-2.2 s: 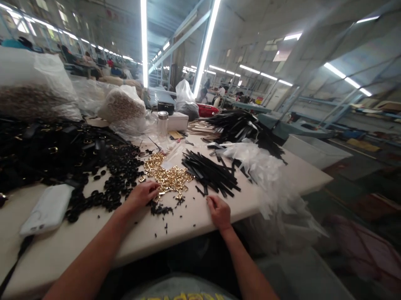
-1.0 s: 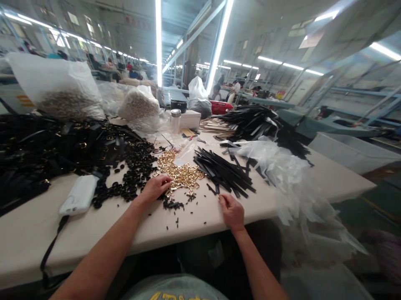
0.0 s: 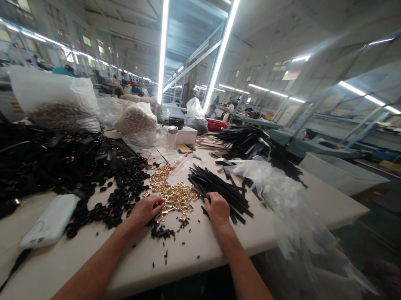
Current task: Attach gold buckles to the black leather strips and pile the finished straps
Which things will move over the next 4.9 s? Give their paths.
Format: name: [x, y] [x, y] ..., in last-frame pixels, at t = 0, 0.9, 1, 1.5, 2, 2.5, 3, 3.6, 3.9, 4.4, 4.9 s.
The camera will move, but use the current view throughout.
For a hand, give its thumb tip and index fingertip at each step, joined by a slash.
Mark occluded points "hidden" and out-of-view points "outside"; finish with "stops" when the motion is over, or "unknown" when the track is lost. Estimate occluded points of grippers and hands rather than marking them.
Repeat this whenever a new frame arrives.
black leather strip: hidden [211, 201] [211, 204] [175, 202] [186, 207] [181, 224] [187, 225] [188, 224] [184, 222] [188, 223] [189, 225]
left hand: [164, 205]/[165, 206] [171, 204]/[172, 206] [171, 202]/[173, 204] [165, 193]/[168, 193] [175, 207]/[175, 204] [180, 215]/[180, 213] [175, 208]/[177, 203] [179, 217]/[179, 211] [180, 214]/[175, 221] [179, 210]/[174, 219] [177, 205]/[174, 221]
right hand: [208, 198]/[207, 196] [214, 194]/[212, 196] [212, 198]/[211, 198] [195, 207]/[193, 208] [198, 205]/[195, 202] [177, 227]/[174, 236] [181, 227]/[181, 221] [183, 225]/[183, 219] [184, 224]/[183, 222] [180, 222]/[180, 216] [181, 222]/[181, 218]

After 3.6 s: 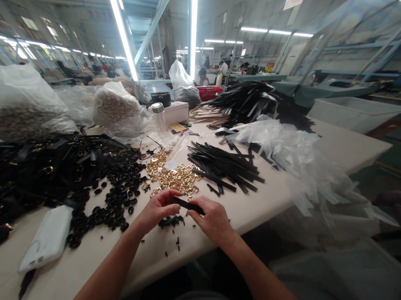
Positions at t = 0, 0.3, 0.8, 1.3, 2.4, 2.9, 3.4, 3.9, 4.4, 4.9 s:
left hand: [181, 205]/[181, 197] [183, 201]/[180, 208] [181, 197]/[179, 206] [177, 193]/[179, 208] [179, 198]/[181, 209] [182, 204]/[180, 204] [184, 206]/[184, 202] [187, 209]/[190, 211] [181, 196]/[178, 205] [184, 198]/[182, 206]

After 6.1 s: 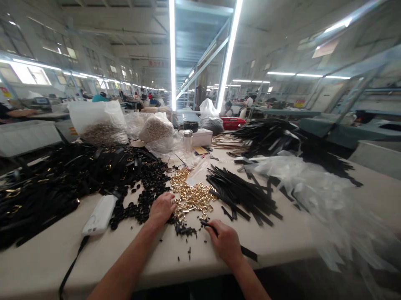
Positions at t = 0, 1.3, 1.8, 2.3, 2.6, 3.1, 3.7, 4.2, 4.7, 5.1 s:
black leather strip: [217, 233] [207, 225] [207, 244] [208, 246] [209, 226] [208, 226] [202, 228] [201, 223] [197, 216] [200, 217]
gold buckle: [204, 223] [194, 211] [198, 213] [199, 212] [200, 214] [196, 217] [200, 222] [203, 224] stops
left hand: [175, 204]/[176, 204] [192, 208]/[192, 207] [195, 211]/[193, 208] [196, 212]/[197, 209] [198, 216]/[199, 212] [197, 215]/[195, 212] [199, 220]/[199, 214] [203, 225]/[197, 223] [202, 220]/[200, 219] [201, 219]/[199, 216]
right hand: [208, 226]/[209, 230] [199, 218]/[197, 218] [200, 215]/[198, 222] [199, 214]/[198, 221] [200, 219]/[200, 219] [205, 226]/[203, 232] [205, 231]/[201, 239] [202, 223]/[205, 237] [204, 220]/[205, 234] [204, 227]/[203, 236]

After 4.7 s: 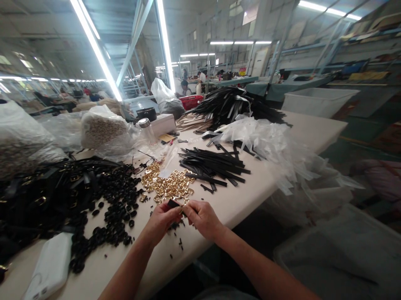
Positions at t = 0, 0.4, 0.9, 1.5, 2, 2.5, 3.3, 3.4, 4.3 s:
black leather strip: [176, 206] [179, 206] [177, 205] [177, 207] [176, 207] [174, 208] [178, 208] [178, 208] [178, 222]
gold buckle: [182, 208] [184, 209] [185, 208] [182, 210] [181, 208] [182, 206] [185, 206] [185, 206] [178, 216]
left hand: [181, 208]/[180, 208] [181, 208]/[179, 205] [179, 205]/[180, 207] [178, 203]/[176, 208] [177, 203]/[176, 208] [181, 207]/[178, 209] [180, 213]/[182, 206] [178, 215]/[183, 205] [179, 220]/[180, 215]
right hand: [183, 207]/[189, 219] [186, 213]/[188, 222] [185, 209]/[190, 220] [183, 211]/[187, 221] [182, 211]/[187, 221] [181, 210]/[185, 215] [185, 208]/[188, 214] [185, 207]/[189, 214] [177, 222]/[184, 227]

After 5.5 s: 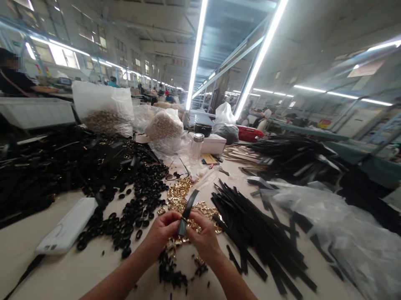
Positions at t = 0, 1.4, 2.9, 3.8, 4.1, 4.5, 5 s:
black leather strip: [187, 212] [194, 198] [193, 199] [187, 198] [189, 198] [183, 203] [183, 202]
left hand: [185, 222]/[183, 223] [155, 201]/[158, 203] [164, 204]/[168, 205] [184, 218]/[185, 214] [186, 216]/[184, 214] [184, 215]/[185, 214] [188, 223]/[188, 219]
right hand: [181, 226]/[179, 216] [196, 214]/[194, 217] [193, 217]/[192, 219] [190, 219]/[188, 221] [191, 218]/[189, 221] [189, 223]/[188, 228] [189, 224]/[187, 227]

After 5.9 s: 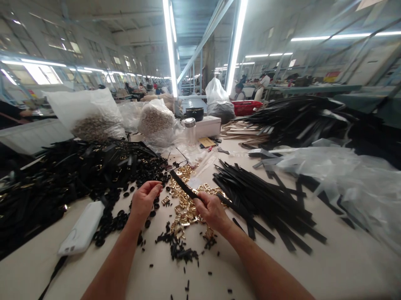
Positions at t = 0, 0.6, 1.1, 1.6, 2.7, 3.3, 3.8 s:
black leather strip: [185, 187] [187, 184] [187, 183] [186, 184] [184, 186] [184, 183] [193, 181]
black keeper loop: hidden hidden hidden hidden [185, 196] [176, 192] [173, 191]
left hand: [161, 185]/[161, 184] [162, 190]/[165, 188] [178, 205]/[178, 206] [173, 194]/[174, 194] [186, 199]/[185, 194] [178, 193]/[177, 189] [174, 193]/[175, 189]
right hand: [196, 200]/[197, 208] [197, 197]/[199, 205] [198, 197]/[199, 203] [197, 198]/[196, 203] [194, 200]/[193, 203] [194, 198]/[194, 204] [200, 191]/[194, 197]

